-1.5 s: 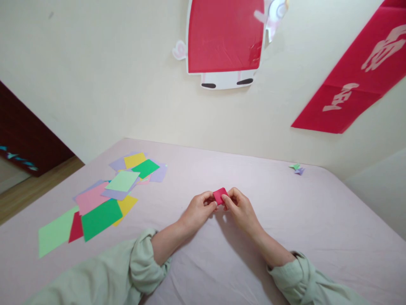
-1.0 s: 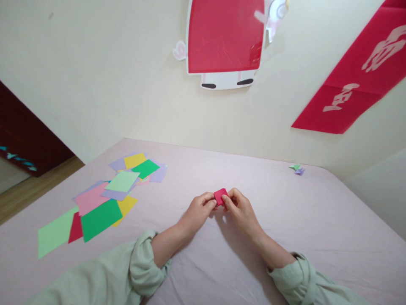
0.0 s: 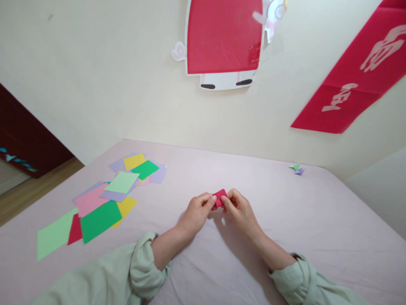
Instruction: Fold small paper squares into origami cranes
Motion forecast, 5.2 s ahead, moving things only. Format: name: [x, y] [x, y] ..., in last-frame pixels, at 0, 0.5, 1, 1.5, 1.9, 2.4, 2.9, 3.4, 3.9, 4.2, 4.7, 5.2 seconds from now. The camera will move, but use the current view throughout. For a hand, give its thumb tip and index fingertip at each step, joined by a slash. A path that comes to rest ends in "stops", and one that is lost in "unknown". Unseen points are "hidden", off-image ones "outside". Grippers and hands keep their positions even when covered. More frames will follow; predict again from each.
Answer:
left hand: [219, 197]/[219, 209] [217, 196]/[217, 209] [221, 203]/[220, 206] [220, 203]/[216, 209] [220, 204]/[218, 209] [219, 203]/[217, 206] [219, 204]/[216, 207] [218, 203]/[214, 207] [214, 200]/[212, 203] [218, 204]/[218, 201] [213, 203]/[212, 204] [213, 196]/[211, 201]
right hand: [222, 196]/[225, 204] [222, 196]/[226, 199] [222, 196]/[226, 203] [222, 197]/[225, 203] [222, 197]/[226, 205] [223, 196]/[227, 205] [220, 204]/[218, 203] [225, 203]/[224, 203] [225, 198]/[225, 199] [220, 201]/[222, 206] [222, 199]/[225, 205] [224, 197]/[226, 203]

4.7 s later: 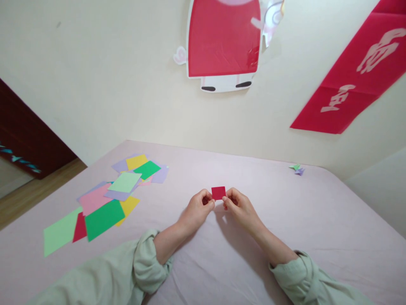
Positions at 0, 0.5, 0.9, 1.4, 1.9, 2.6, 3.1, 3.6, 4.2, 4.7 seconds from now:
left hand: [214, 202]/[213, 203] [214, 194]/[212, 200] [217, 201]/[216, 203] [215, 198]/[212, 200] [213, 193]/[211, 194] [217, 198]/[215, 200] [221, 199]/[220, 205] [219, 198]/[216, 205] [220, 197]/[217, 209] [221, 200]/[218, 210]
right hand: [223, 197]/[226, 204] [224, 196]/[226, 202] [224, 196]/[223, 200] [223, 197]/[220, 192] [225, 195]/[220, 189] [224, 197]/[222, 196] [225, 196]/[229, 197] [228, 201]/[218, 197] [223, 197]/[224, 202] [224, 195]/[226, 201]

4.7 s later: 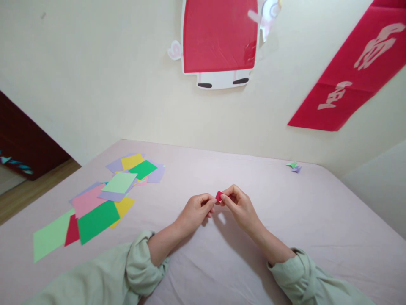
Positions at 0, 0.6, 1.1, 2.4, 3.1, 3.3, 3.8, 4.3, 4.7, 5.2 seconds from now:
left hand: [218, 199]/[216, 209] [218, 201]/[219, 203] [216, 199]/[220, 203] [214, 197]/[213, 198] [214, 201]/[214, 205] [213, 200]/[215, 204] [213, 200]/[213, 198] [213, 201]/[216, 200] stops

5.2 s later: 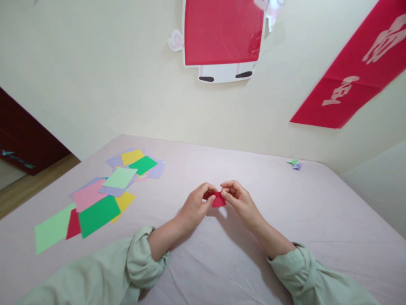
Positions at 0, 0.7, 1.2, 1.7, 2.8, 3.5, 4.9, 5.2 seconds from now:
left hand: [215, 197]/[219, 196] [215, 195]/[215, 199] [215, 194]/[213, 198] [216, 193]/[214, 204] [219, 195]/[217, 204] [214, 189]/[209, 207] [213, 192]/[218, 200] [215, 193]/[219, 203]
right hand: [222, 192]/[223, 190] [221, 193]/[222, 198] [222, 190]/[225, 194] [223, 189]/[225, 193] [222, 190]/[225, 194] [222, 190]/[224, 194] [217, 198]/[215, 197] [220, 192]/[220, 197]

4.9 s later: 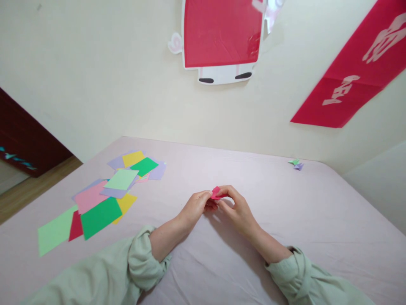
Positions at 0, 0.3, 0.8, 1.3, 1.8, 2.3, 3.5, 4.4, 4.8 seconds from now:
left hand: [214, 193]/[219, 201] [216, 194]/[220, 204] [219, 196]/[220, 196] [220, 199]/[220, 196] [220, 197]/[220, 199] [220, 198]/[220, 199] [220, 198]/[216, 202] [219, 198]/[216, 201] [219, 195]/[215, 199]
right hand: [218, 199]/[217, 198] [221, 193]/[222, 198] [222, 193]/[222, 198] [222, 192]/[223, 198] [223, 192]/[225, 197] [223, 193]/[225, 194] [225, 192]/[224, 196] [220, 195]/[219, 197] [218, 195]/[220, 198]

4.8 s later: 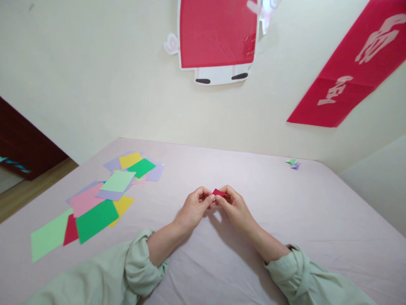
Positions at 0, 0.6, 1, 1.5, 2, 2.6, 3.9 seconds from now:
right hand: [216, 196]/[217, 199] [217, 194]/[219, 199] [220, 190]/[221, 197] [217, 197]/[217, 201] [220, 193]/[220, 199] [223, 189]/[221, 196] [220, 194]/[215, 189]

